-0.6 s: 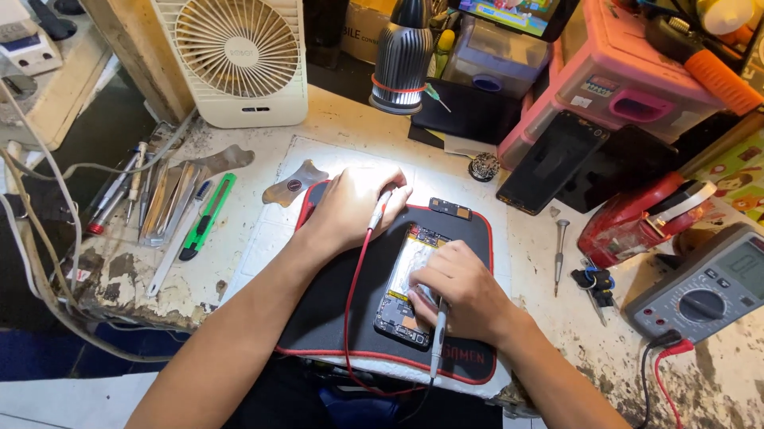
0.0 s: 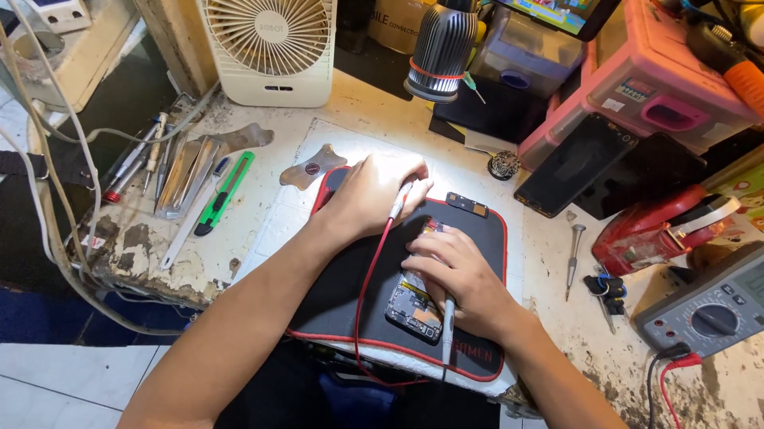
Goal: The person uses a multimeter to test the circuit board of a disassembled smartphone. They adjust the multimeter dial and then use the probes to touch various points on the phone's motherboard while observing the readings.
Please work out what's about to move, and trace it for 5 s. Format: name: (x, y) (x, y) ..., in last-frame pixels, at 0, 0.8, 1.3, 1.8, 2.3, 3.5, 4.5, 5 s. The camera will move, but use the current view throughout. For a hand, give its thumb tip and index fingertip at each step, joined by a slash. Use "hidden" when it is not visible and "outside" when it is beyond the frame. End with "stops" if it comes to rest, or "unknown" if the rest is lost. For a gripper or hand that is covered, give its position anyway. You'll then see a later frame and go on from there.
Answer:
disassembled smartphone: (425, 282) (459, 268) (455, 270) (464, 268) (461, 267) stops
multimeter probe with black lead: (448, 324) (469, 279) (443, 273) (448, 272) (457, 272) stops
left hand: (424, 187)/(420, 186) (448, 207)/(452, 206) (454, 210)/(461, 206) (451, 202)/(455, 206) (450, 198)/(457, 203) (458, 205)/(469, 207) (454, 195)/(464, 204) (451, 193)/(456, 206)
right hand: (426, 272)/(406, 264) (472, 244)/(464, 236) (460, 248)/(464, 240) (462, 242)/(464, 239) stops

